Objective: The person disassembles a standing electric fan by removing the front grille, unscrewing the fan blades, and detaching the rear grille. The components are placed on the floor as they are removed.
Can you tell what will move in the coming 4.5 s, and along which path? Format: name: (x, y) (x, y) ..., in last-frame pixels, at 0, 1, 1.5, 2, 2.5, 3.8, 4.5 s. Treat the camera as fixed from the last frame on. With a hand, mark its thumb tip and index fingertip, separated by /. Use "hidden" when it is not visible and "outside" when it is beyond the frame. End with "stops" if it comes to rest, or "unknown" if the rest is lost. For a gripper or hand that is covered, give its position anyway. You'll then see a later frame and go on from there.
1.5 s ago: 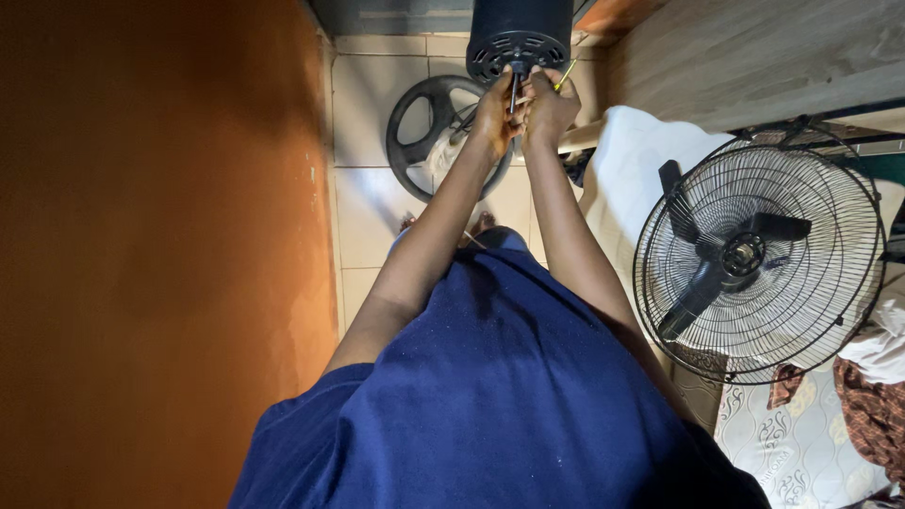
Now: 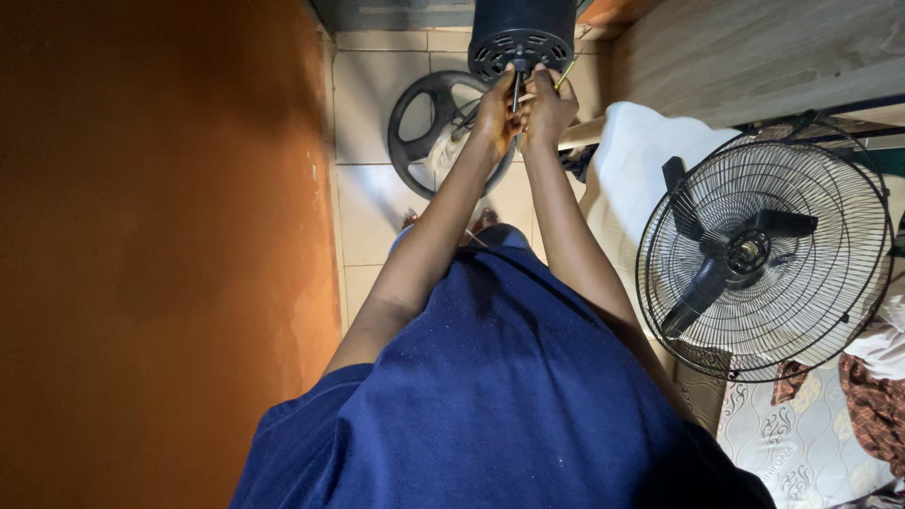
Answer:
yellow-green screwdriver: (559, 83) (562, 81) (554, 87) (531, 118) (526, 107) (527, 97) (530, 98)
left hand: (508, 65)/(529, 84) (499, 63)/(524, 72) (489, 69)/(521, 74) (498, 63)/(525, 81) (497, 50)/(529, 75) (508, 57)/(526, 83) (514, 62)/(526, 87)
right hand: (539, 67)/(536, 74) (537, 75)/(535, 69) (530, 93)/(532, 90) (531, 99)/(513, 98) (526, 84)/(510, 89) (533, 78)/(515, 84) (530, 86)/(519, 87)

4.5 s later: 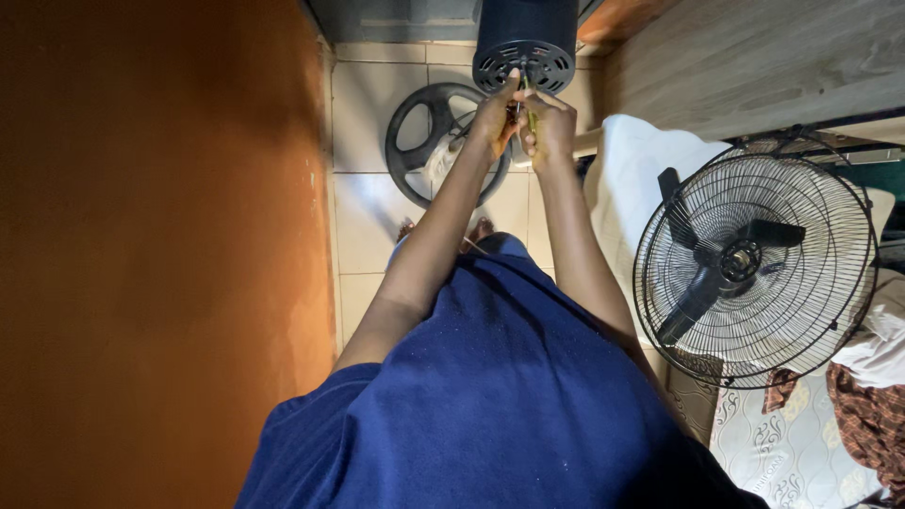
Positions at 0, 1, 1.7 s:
right hand: (530, 95)/(519, 97) (532, 102)/(534, 82) (530, 104)/(524, 97)

